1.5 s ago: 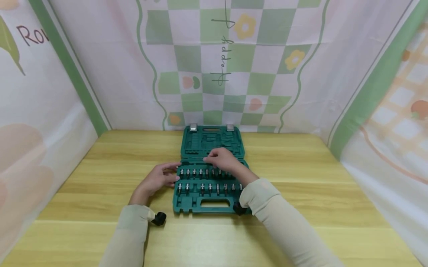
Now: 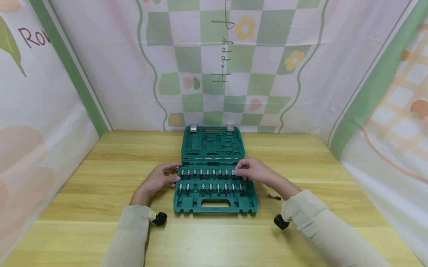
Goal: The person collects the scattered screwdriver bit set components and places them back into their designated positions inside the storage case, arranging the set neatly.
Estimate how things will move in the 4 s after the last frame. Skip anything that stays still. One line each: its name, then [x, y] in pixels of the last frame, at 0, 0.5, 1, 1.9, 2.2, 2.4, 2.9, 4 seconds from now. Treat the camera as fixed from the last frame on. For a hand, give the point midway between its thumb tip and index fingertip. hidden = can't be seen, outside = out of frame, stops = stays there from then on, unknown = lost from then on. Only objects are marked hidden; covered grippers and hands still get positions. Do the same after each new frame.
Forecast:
silver and black screwdriver bit socket: [274, 197] [274, 197] [274, 197] [275, 196] [273, 195] [273, 195] [272, 189] [264, 171]
right hand: [243, 173] [254, 178] [266, 185] [276, 193] [278, 195] [278, 196] [277, 191] [273, 170]

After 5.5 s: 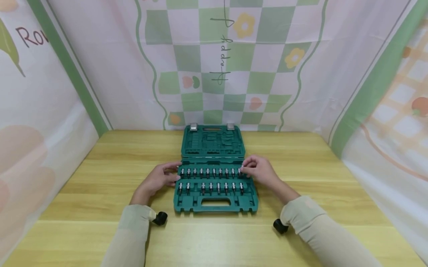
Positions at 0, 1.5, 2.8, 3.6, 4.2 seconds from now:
silver and black screwdriver bit socket: [241, 171] [222, 179] [204, 185] [196, 187] [196, 188]
right hand: [251, 168] [232, 174] [215, 179] [205, 181] [204, 181]

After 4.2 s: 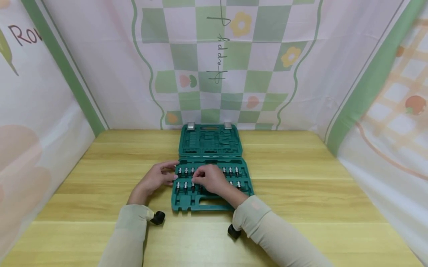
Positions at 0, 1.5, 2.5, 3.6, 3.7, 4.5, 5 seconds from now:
left hand: [187, 169] [187, 169] [187, 169] [187, 167] [187, 166] [190, 153] [193, 150]
right hand: [202, 180] [202, 184] [202, 178] [240, 163] [243, 161] [249, 149] [248, 148]

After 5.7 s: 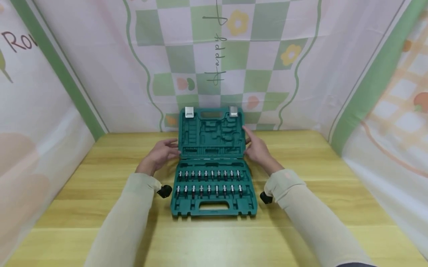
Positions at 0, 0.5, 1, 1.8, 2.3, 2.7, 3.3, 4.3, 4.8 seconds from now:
left hand: [187, 145] [187, 142] [187, 123] [187, 126] [188, 132] [189, 140] [192, 159] stops
right hand: [253, 138] [256, 127] [255, 123] [250, 122] [249, 129] [249, 137] [248, 154] [245, 158] [243, 160]

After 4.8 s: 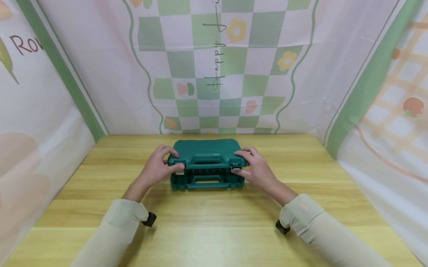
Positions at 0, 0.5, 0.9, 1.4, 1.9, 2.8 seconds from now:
left hand: [191, 162] [190, 172] [191, 177] [193, 178] [197, 176] [196, 176]
right hand: [242, 162] [241, 170] [241, 174] [241, 177] [236, 175] [236, 176]

